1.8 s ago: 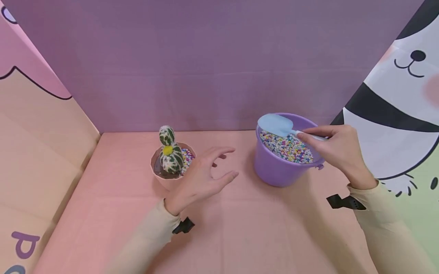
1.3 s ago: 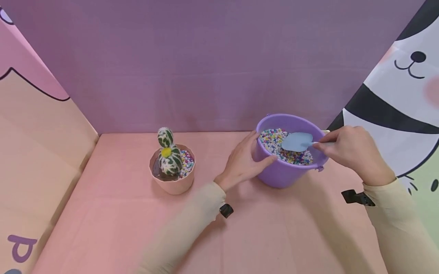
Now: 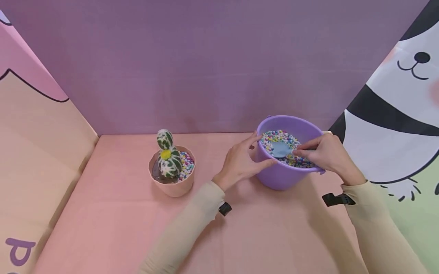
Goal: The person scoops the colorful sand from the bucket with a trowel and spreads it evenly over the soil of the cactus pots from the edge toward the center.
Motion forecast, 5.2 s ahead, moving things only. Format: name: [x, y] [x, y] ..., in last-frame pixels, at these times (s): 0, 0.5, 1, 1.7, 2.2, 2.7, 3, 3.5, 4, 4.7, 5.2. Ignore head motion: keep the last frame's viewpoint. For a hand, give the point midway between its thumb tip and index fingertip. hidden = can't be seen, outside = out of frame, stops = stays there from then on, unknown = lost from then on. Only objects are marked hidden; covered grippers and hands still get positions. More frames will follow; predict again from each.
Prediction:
light blue plastic trowel: [287, 150] [290, 150] [300, 143] [302, 147] [298, 146] [288, 147] [282, 147] [272, 149] [261, 150] [245, 152] [232, 155]
left hand: [275, 148] [275, 148] [275, 147] [276, 145] [271, 146] [257, 149] [253, 151] [240, 150] [222, 148] [190, 148] [167, 153]
right hand: [301, 151] [304, 152] [320, 149] [323, 151] [319, 150] [309, 151] [303, 152] [292, 152] [281, 153] [265, 154] [253, 157]

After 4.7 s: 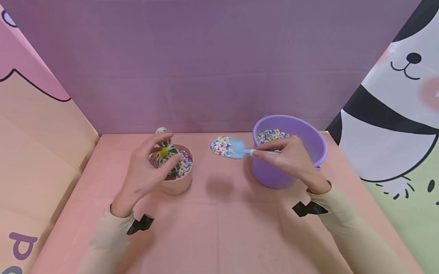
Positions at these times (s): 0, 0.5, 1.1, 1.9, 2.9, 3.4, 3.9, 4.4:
light blue plastic trowel: [241, 150] [229, 153] [217, 158] [205, 160] stops
left hand: [187, 146] [165, 150] [163, 159] [169, 163] [168, 165] [169, 165] stops
right hand: [260, 152] [249, 154] [236, 157] [222, 159] stops

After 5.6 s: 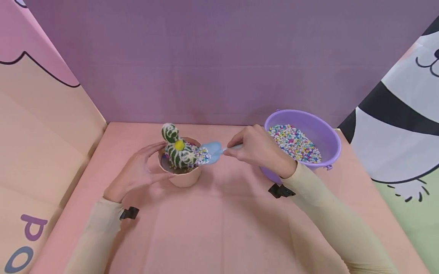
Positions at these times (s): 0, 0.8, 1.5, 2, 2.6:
light blue plastic trowel: [218, 151] [219, 151] [221, 153] [223, 153] [233, 148]
right hand: [233, 151] [235, 151] [236, 152] [240, 152] [251, 148]

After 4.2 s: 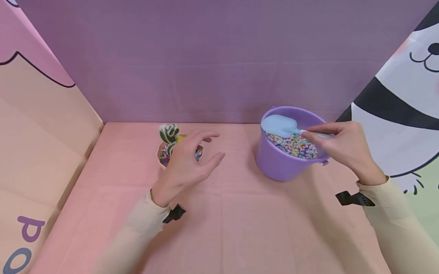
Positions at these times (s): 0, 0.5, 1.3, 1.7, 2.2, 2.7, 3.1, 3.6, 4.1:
light blue plastic trowel: [292, 129] [301, 131] [323, 138] [316, 139] [298, 142] [297, 142] [308, 138] [310, 139] [306, 138]
left hand: [229, 145] [257, 143] [275, 135] [277, 135] [276, 136] [276, 135] [277, 136] [277, 136] [273, 136]
right hand: [310, 134] [319, 136] [337, 139] [328, 141] [312, 143] [313, 142] [329, 141] stops

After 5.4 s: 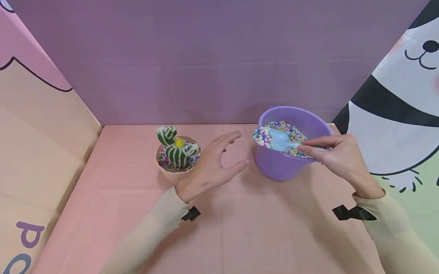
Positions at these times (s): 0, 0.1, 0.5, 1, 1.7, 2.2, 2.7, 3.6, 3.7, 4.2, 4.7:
light blue plastic trowel: [285, 142] [284, 142] [276, 145] [264, 146] [244, 151] [231, 152] [221, 152] stops
left hand: [252, 147] [250, 148] [237, 149] [217, 150] [183, 160] [168, 157] [174, 156] [176, 156] stops
right hand: [306, 147] [305, 147] [295, 148] [285, 150] [262, 153] [250, 154] [238, 152] [234, 150] stops

